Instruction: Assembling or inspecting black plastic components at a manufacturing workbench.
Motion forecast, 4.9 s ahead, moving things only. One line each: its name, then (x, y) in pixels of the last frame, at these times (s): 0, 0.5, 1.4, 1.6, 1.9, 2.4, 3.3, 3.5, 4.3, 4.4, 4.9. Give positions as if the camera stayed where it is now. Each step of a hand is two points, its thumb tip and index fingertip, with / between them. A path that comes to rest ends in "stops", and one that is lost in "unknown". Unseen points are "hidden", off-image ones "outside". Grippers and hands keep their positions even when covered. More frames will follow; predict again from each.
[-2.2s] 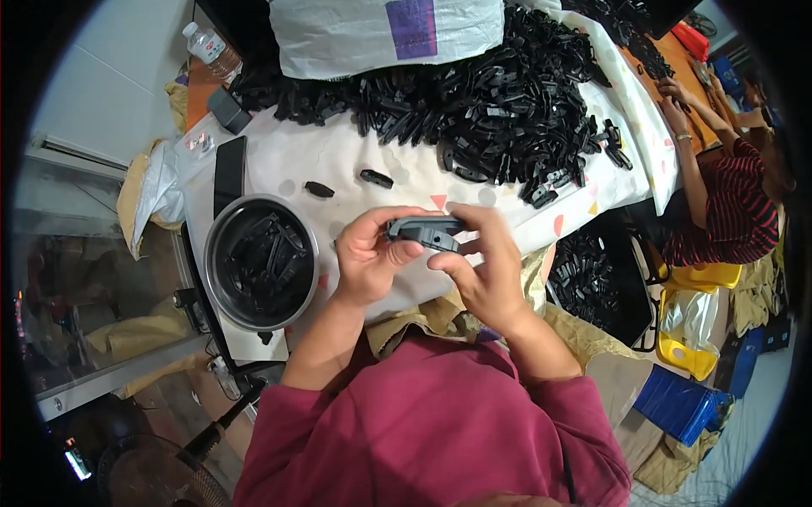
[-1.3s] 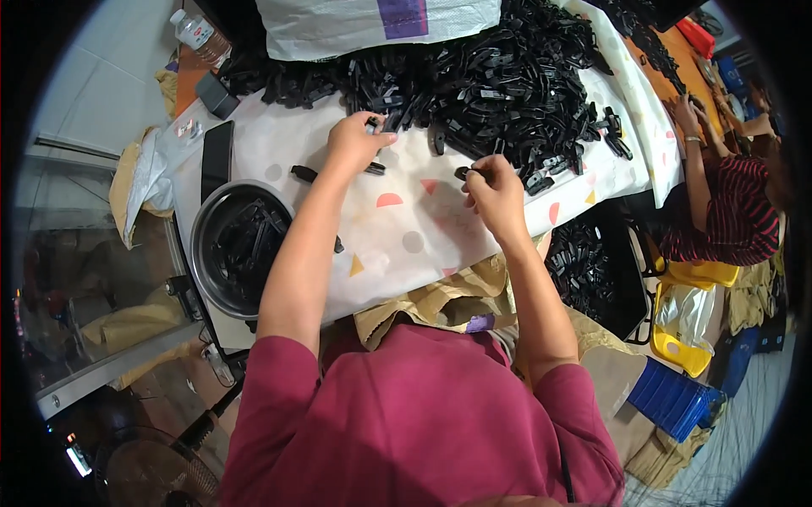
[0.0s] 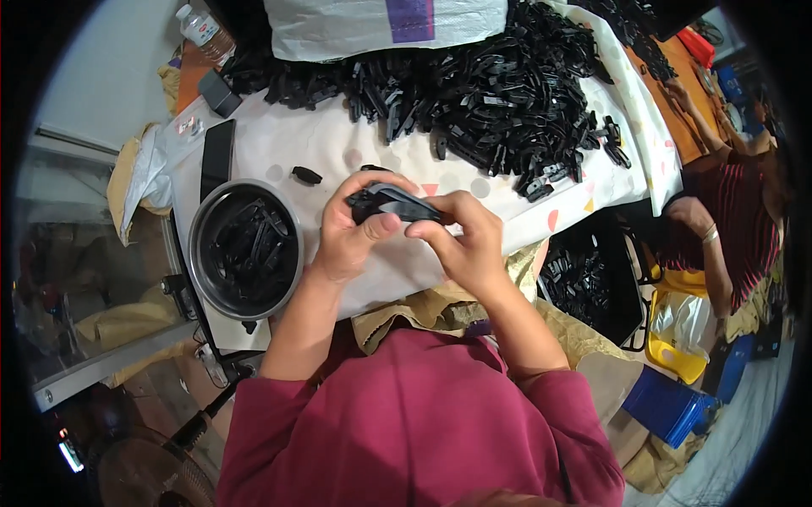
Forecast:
black plastic clip base: (374, 170) (392, 176) (430, 189) (424, 200) (422, 197) hidden hidden hidden hidden hidden hidden
black plastic clip lever: hidden (417, 173) (431, 208) (430, 223) (428, 217) hidden hidden hidden hidden hidden hidden
black plastic clip base: hidden hidden hidden hidden hidden hidden (435, 151) (465, 161) (444, 193) (429, 197) hidden
black plastic clip lever: hidden hidden hidden hidden hidden hidden (466, 177) (464, 183) (451, 213) (430, 215) hidden
left hand: (386, 212)/(389, 185) (371, 149)/(351, 139) (431, 231)/(417, 185) (421, 236)/(401, 194) (413, 229)/(409, 189) (245, 228)/(209, 209) (433, 161)/(427, 156) (453, 176)/(436, 159) (434, 224)/(439, 170) (416, 215)/(420, 161) (408, 154)/(407, 143)
right hand: (410, 227)/(432, 201) (418, 185)/(420, 174) (443, 217)/(455, 197) (437, 236)/(460, 194) (435, 237)/(453, 206) (503, 158)/(488, 159) (480, 185)/(484, 165) (496, 201)/(500, 179) (453, 233)/(473, 200) (454, 229)/(466, 199) (489, 184)/(492, 171)

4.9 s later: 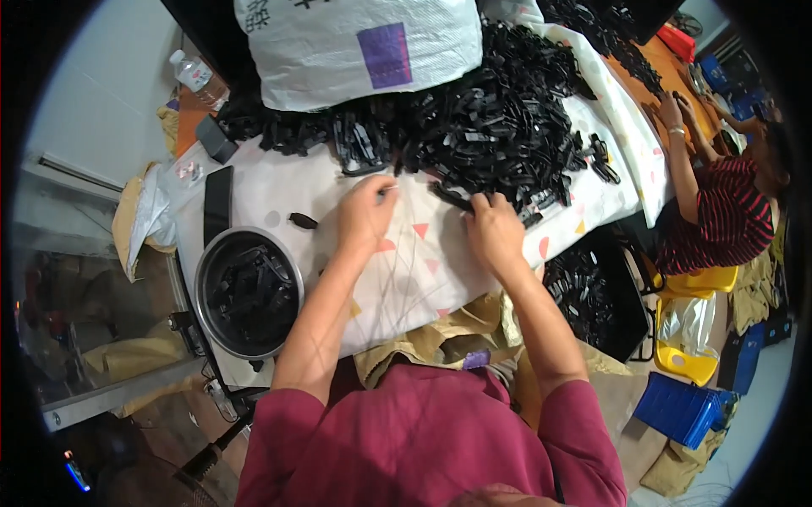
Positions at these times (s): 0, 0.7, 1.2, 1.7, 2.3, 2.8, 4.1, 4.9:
black plastic clip base: hidden (443, 199) (466, 233) (405, 274) hidden hidden hidden hidden
black plastic clip lever: hidden (488, 224) (457, 251) (401, 285) hidden hidden hidden hidden
black plastic clip lever: hidden hidden hidden hidden (476, 226) (415, 246) hidden hidden
left hand: (394, 195)/(393, 184) (437, 205)/(436, 200) (455, 248)/(456, 228) (396, 294)/(391, 269) (356, 182)/(355, 174) (410, 237)/(426, 217) (336, 171)/(332, 185) (363, 154)/(348, 153)
right hand: (474, 216)/(477, 203) (498, 219)/(498, 208) (468, 254)/(480, 243) (430, 280)/(441, 250) (474, 226)/(476, 208) (439, 250)/(440, 235) (648, 78)/(664, 64) (466, 196)/(481, 187)

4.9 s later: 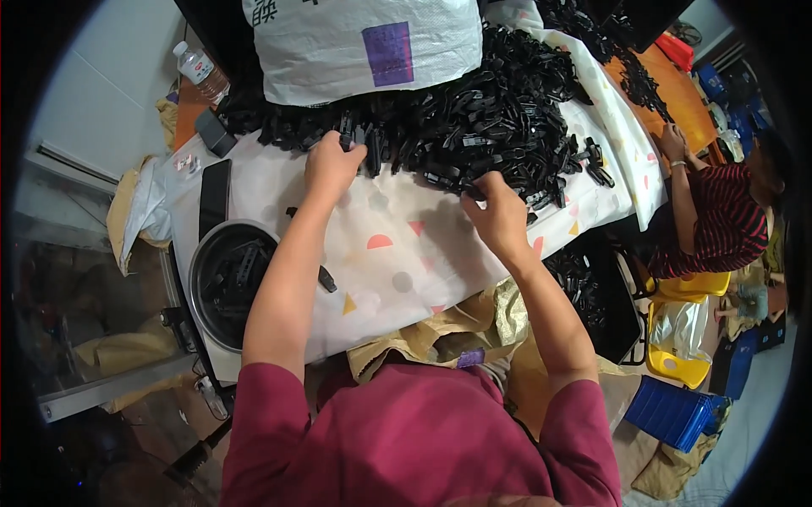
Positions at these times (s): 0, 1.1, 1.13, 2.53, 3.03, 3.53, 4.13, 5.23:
black plastic clip base: (346, 134) (399, 222) (397, 224) hidden hidden hidden hidden hidden
black plastic clip lever: (472, 190) (395, 237) (392, 242) hidden hidden hidden hidden hidden
black plastic clip base: hidden hidden hidden hidden hidden (384, 198) (427, 207) hidden
black plastic clip lever: hidden hidden hidden hidden (425, 184) (416, 179) (431, 237) hidden
black plastic clip base: hidden hidden hidden (439, 187) (430, 222) (430, 222) hidden (448, 213)
left hand: (366, 150)/(351, 149) (388, 249)/(388, 224) (383, 255)/(384, 230) (250, 272)/(231, 251) (384, 170)/(371, 162) (375, 194)/(386, 188) (409, 213)/(424, 202) (438, 219)/(436, 208)
right hand: (466, 195)/(481, 187) (582, 90)/(587, 78) (613, 65)/(615, 65) (460, 198)/(460, 182) (473, 206)/(476, 198) (421, 185)/(418, 168) (447, 242)/(452, 229) (478, 201)/(472, 188)

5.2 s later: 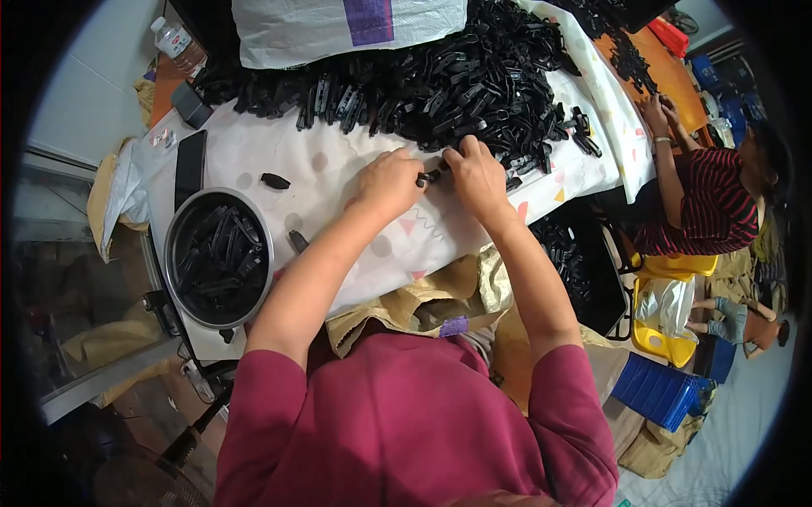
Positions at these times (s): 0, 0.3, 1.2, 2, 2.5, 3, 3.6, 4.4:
black plastic clip base: (428, 177) (394, 172) (395, 207) (405, 206) hidden hidden hidden hidden
black plastic clip lever: hidden (453, 175) (402, 222) (410, 220) hidden hidden hidden hidden
black plastic clip base: hidden hidden hidden hidden hidden (380, 141) (416, 209) (359, 225)
black plastic clip lever: hidden hidden hidden hidden (452, 160) (426, 188) (412, 234) (369, 237)
left hand: (417, 183)/(415, 172) (401, 157)/(389, 151) (390, 234)/(393, 189) (381, 206)/(403, 195) (348, 115)/(342, 105) (376, 157)/(372, 152) (414, 251)/(406, 208) (342, 244)/(339, 206)
right hand: (459, 164)/(453, 152) (450, 183)/(449, 160) (406, 249)/(430, 184) (420, 232)/(420, 214) (454, 167)/(456, 145) (456, 169)/(439, 167) (447, 229)/(444, 221) (386, 257)/(405, 211)

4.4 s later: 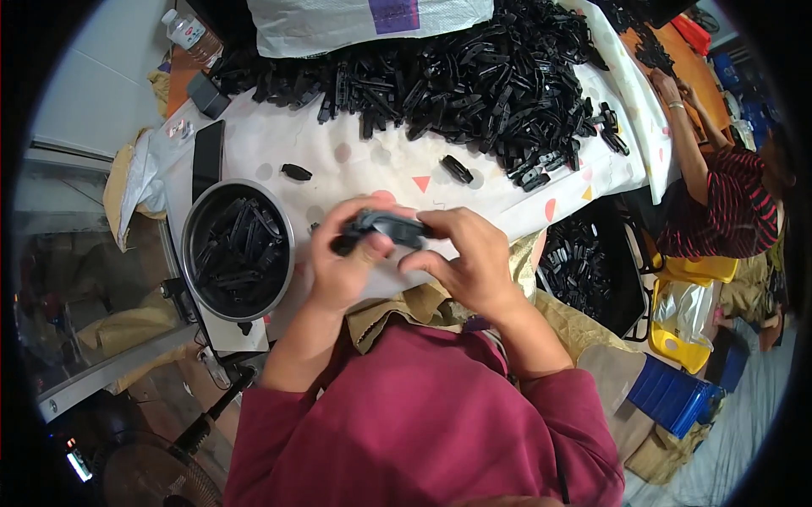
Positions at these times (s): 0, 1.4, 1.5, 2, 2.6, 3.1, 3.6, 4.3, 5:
black plastic clip base: hidden (449, 188) (442, 187) (452, 189) (437, 153) (453, 157) hidden hidden hidden
black plastic clip lever: (457, 169) (464, 200) (452, 202) (440, 211) (442, 162) (448, 171) hidden hidden hidden
black plastic clip base: hidden hidden hidden hidden hidden hidden hidden (378, 100) (453, 172)
black plastic clip lever: hidden hidden hidden hidden hidden hidden hidden (486, 148) (445, 193)
left hand: (369, 240)/(366, 200) (425, 192)/(445, 183) (426, 191)/(442, 176) (436, 207)/(445, 179) (436, 181)/(441, 149) (439, 192)/(449, 133) (380, 156)/(391, 122) (384, 112)/(368, 99) (450, 229)/(439, 168)
right hand: (413, 253)/(434, 206) (479, 199)/(476, 173) (471, 205)/(470, 183) (455, 220)/(458, 208) (451, 170)/(452, 147) (460, 179)/(467, 149) (482, 123)/(490, 112) (492, 137)/(494, 133) (455, 209)/(463, 189)

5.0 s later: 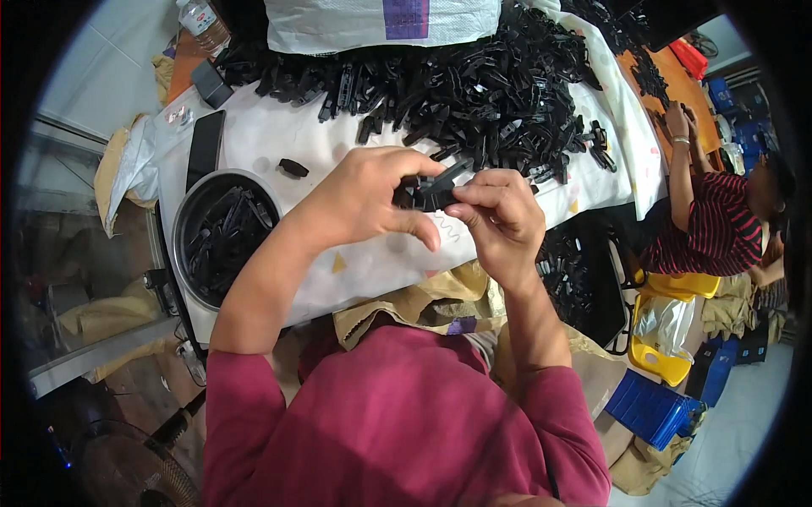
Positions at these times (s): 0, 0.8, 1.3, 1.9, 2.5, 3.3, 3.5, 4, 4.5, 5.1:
black plastic clip base: hidden hidden (433, 158) (431, 177) (442, 182) hidden hidden hidden hidden hidden
black plastic clip lever: hidden (436, 165) (445, 169) (436, 195) (436, 199) hidden hidden hidden hidden hidden
black plastic clip base: hidden hidden hidden hidden hidden hidden hidden (397, 120) (397, 163) hidden
black plastic clip lever: hidden hidden hidden hidden hidden (410, 144) (407, 144) (407, 146) (400, 178) hidden
left hand: (442, 229)/(435, 171) (368, 95)/(359, 83) (417, 148)/(420, 132) (420, 185)/(419, 170) (439, 227)/(440, 178) (249, 229)/(225, 197) (320, 129)/(307, 112) (385, 127)/(380, 116) (394, 196)/(385, 152) (398, 107)/(390, 103)
right hand: (448, 211)/(457, 191) (439, 175)/(447, 167) (445, 164)/(446, 161) (454, 203)/(451, 187) (455, 212)/(463, 197) (426, 149)/(425, 136) (417, 157)/(423, 144) (424, 156)/(426, 137) (413, 193)/(427, 169) (426, 158)/(431, 146)

